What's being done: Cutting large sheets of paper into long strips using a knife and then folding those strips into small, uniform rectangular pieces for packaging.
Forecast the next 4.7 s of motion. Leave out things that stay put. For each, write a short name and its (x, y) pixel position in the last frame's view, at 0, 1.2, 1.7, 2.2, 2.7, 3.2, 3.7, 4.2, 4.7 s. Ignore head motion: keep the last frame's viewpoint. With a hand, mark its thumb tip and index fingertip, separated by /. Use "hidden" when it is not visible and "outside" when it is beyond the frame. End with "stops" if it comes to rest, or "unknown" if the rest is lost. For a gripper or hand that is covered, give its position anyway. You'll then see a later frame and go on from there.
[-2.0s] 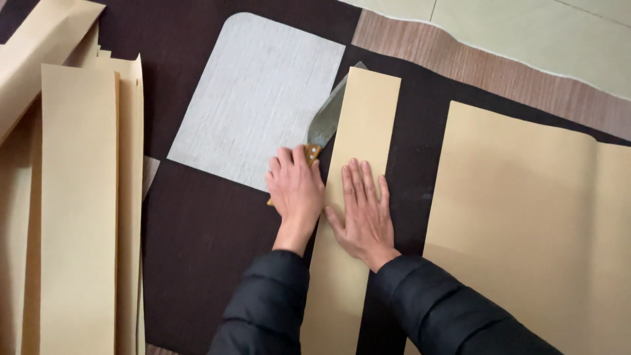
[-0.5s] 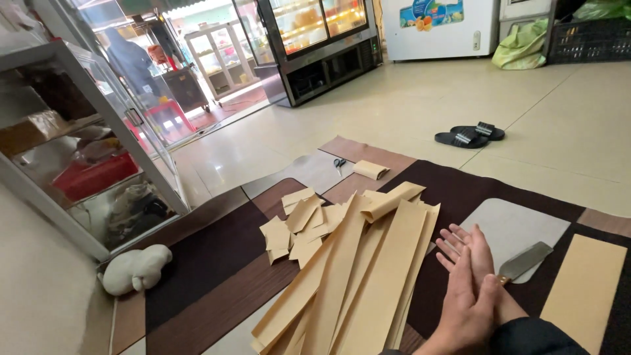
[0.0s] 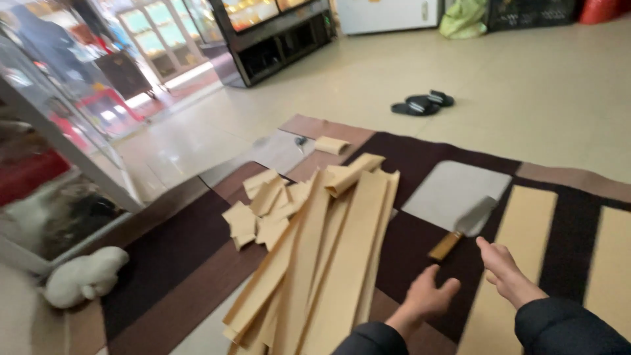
long tan paper strip: (513, 271) (468, 273) (431, 274) (337, 262) (338, 250) (311, 285) stops
left hand: (454, 285)/(433, 270) (419, 346)/(420, 339) outside (296, 344)/(301, 348) (304, 309)/(295, 298) (411, 289)/(410, 260) (393, 298)/(386, 277) (407, 318)/(401, 302) (392, 344)/(390, 340)
right hand: (482, 238)/(478, 252) (472, 306)/(481, 317) (473, 269)/(475, 251) (358, 256)/(373, 238) (410, 299)/(417, 287) (537, 346)/(542, 330) (478, 325)/(482, 303) (508, 329)/(512, 295) outside

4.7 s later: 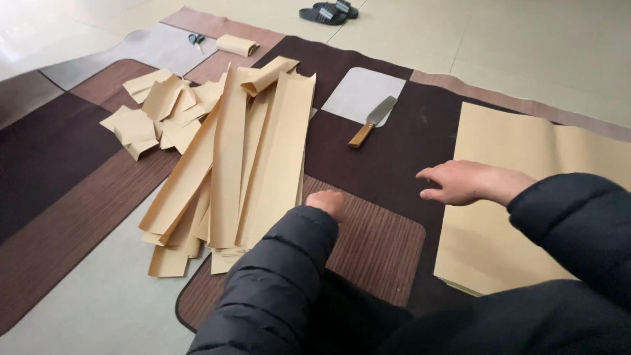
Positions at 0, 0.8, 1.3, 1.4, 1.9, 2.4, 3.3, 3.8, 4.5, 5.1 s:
long tan paper strip: (279, 158) (279, 158) (279, 158) (279, 158) (279, 158) (262, 143) (257, 139) (267, 161) stops
pile of long tan paper strips: (237, 168) (237, 168) (237, 168) (237, 168) (237, 168) (223, 153) (229, 147) (227, 151) (238, 160) (238, 160)
left hand: (338, 210)/(335, 209) (279, 201)/(271, 193) (247, 202)/(232, 193) (238, 210)/(223, 200) (193, 230)/(160, 228) (166, 220)/(140, 232) (242, 219)/(232, 212) (203, 225)/(184, 226) outside/(176, 343) (426, 179)/(416, 170)
right hand: (423, 192)/(429, 183) (356, 213)/(352, 195) (361, 209)/(364, 187) (363, 208)/(368, 186) (323, 228)/(332, 223) (272, 212)/(294, 215) (271, 202)/(285, 203) (291, 208)/(298, 210) (351, 183)/(347, 171) (547, 234)/(574, 237)

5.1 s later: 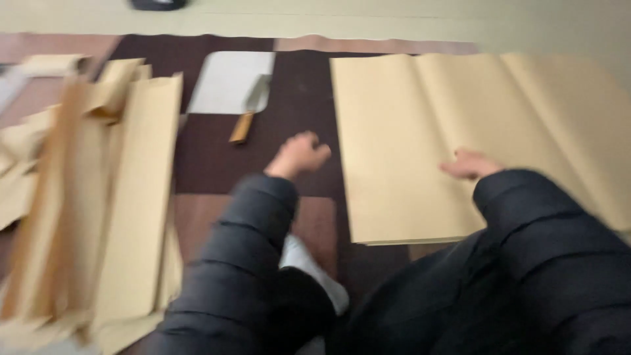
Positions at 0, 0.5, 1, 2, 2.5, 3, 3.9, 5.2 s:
stack of large tan paper sheets: (478, 143) (471, 132) (478, 146) (470, 155) (477, 141) (471, 128) (500, 117) (452, 105)
left hand: (322, 150)/(313, 143) (350, 167)/(333, 177) (353, 160)/(334, 165) (347, 159)/(337, 164) (354, 147)/(346, 154) (346, 89)/(338, 83) (500, 142)/(493, 120) (402, 138)/(396, 150)
right hand: (437, 163)/(457, 157) (511, 223)/(511, 220) (542, 264)/(540, 269) (519, 258)/(533, 273) (529, 250)/(530, 259) (476, 224)/(476, 224) (630, 204)/(613, 218) (445, 193)/(422, 163)

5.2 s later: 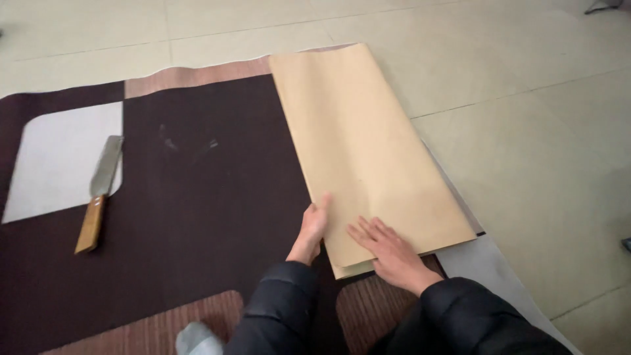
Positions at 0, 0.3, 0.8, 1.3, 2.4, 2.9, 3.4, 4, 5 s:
stack of large tan paper sheets: (365, 153) (367, 161) (341, 157) hidden hidden hidden hidden hidden hidden
left hand: (321, 196)/(319, 202) (290, 212)/(281, 213) (28, 296)/(15, 280) outside outside outside outside outside outside
right hand: (380, 260)/(347, 228) (379, 263)/(356, 229) (224, 242)/(226, 205) (71, 321)/(67, 282) (211, 289)/(223, 259) unknown

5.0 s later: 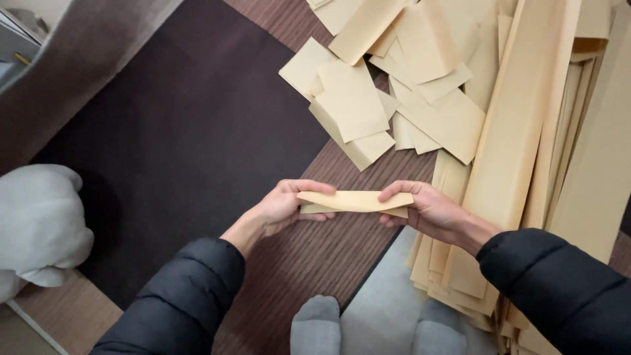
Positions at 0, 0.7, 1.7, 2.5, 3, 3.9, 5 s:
small tan paper rectangle: (352, 99) (352, 99) (352, 99) (371, 172) (348, 221) (344, 208) (348, 218)
left hand: (318, 197)/(334, 188) (319, 203)/(309, 206) (366, 191)/(368, 173) (380, 220)/(392, 186) (314, 218)/(303, 224) (311, 213)/(296, 218) (342, 228)/(343, 213)
right hand: (389, 198)/(380, 196) (379, 200)/(384, 216) (376, 227)/(375, 212) (389, 178)/(387, 180) (375, 219)/(381, 221) (378, 208)/(394, 220) (387, 160)/(393, 172)

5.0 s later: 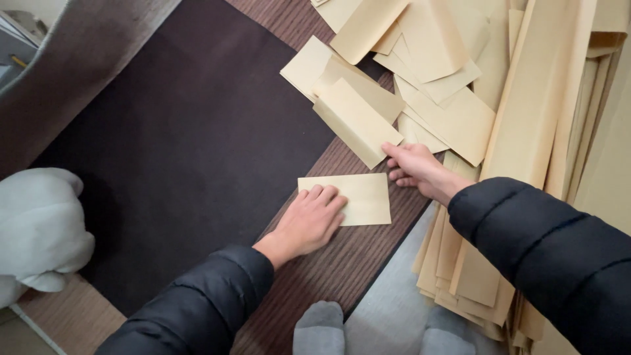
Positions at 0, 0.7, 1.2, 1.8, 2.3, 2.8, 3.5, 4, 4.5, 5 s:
small tan paper rectangle: (358, 122) (363, 154) (370, 199) (365, 180) (363, 178) (353, 212) (349, 203) (349, 204) stops
small tan paper rectangle: (363, 86) (363, 86) (363, 86) (363, 86) (363, 86) (363, 86) (363, 86) (363, 86) (363, 86) (364, 109)
left hand: (340, 217)/(341, 202) (365, 150)/(376, 93) (346, 173)/(336, 162) (325, 167)/(331, 154) (312, 168)/(313, 140) (314, 210)/(303, 218) (310, 205)/(298, 214) (311, 207)/(299, 206) (341, 225)/(337, 208) (324, 187)/(327, 163)
right hand: (383, 143)/(390, 156) (371, 137)/(372, 127) (386, 180)/(384, 177) (406, 164)/(392, 154) (405, 158)/(400, 153) (390, 199)/(397, 204) (388, 191)/(397, 199) (384, 188)/(401, 198) (391, 159)/(401, 159) (387, 142)/(380, 130)

